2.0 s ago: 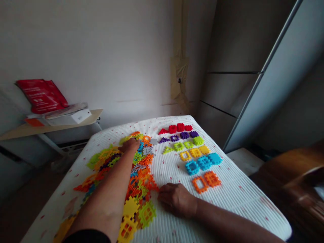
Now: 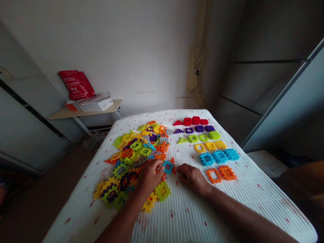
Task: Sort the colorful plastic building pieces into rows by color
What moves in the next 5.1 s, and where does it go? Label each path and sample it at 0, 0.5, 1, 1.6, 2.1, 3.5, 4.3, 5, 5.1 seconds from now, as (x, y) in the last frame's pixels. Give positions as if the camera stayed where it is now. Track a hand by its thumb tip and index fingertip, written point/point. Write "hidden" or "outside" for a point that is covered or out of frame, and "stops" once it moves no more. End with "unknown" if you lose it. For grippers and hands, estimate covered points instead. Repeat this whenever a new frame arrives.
blue square window piece: (168, 166) (169, 166) (169, 166) (167, 166) (167, 164) (175, 169) (221, 155) stops
left hand: (161, 167)/(164, 164) (165, 172)/(168, 158) (165, 174)/(168, 160) (166, 172)/(164, 162) (168, 170)/(163, 161) (173, 172)/(170, 174) (170, 169)/(168, 170) stops
right hand: (183, 176)/(177, 173) (183, 175)/(177, 170) (183, 177)/(174, 171) (181, 174)/(176, 166) (173, 165)/(175, 164) (175, 177)/(171, 159) (227, 158)/(214, 145) (226, 161)/(213, 147) (226, 161)/(212, 146)

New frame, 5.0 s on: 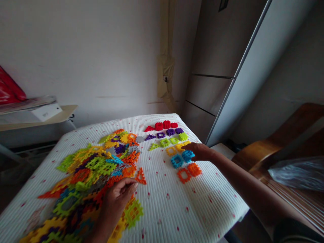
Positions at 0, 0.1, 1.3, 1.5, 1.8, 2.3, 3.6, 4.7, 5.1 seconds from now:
blue square frame piece: hidden hidden hidden hidden hidden hidden (121, 175) (132, 173) (133, 170)
blue square window piece: hidden hidden hidden hidden hidden hidden (118, 177) (126, 175) (126, 176)
left hand: (138, 183)/(137, 186) (138, 183)/(137, 185) (136, 184)/(135, 186) (136, 184)/(135, 186) (135, 185)/(135, 187) (120, 178)/(121, 180) (114, 180)/(116, 179) (126, 181)/(125, 178) (124, 179)/(123, 173)
right hand: (193, 159)/(182, 149) (193, 160)/(181, 148) (178, 169)/(167, 161) (179, 168)/(168, 160) (180, 167)/(169, 159) (146, 164)/(140, 160) (127, 186)/(125, 180) (139, 179)/(137, 162) (142, 175)/(141, 156)

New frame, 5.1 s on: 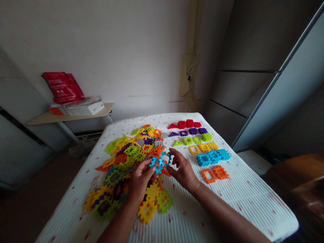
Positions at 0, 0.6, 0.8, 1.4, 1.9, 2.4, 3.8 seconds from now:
blue square frame piece: (165, 160) (204, 158) stops
blue square window piece: (157, 165) (157, 164) (157, 164) (157, 164) (160, 165) (164, 168) (167, 172)
left hand: (156, 166)/(153, 161) (156, 167)/(151, 158) (155, 168)/(151, 159) (156, 168)/(151, 159) (159, 169)/(154, 158) (162, 169)/(154, 156) (162, 170)/(160, 167)
right hand: (170, 166)/(170, 150) (205, 162)/(195, 148) (215, 161)/(202, 148) (214, 161)/(201, 148) (199, 162)/(193, 152) (168, 180)/(166, 162) (167, 181)/(164, 164)

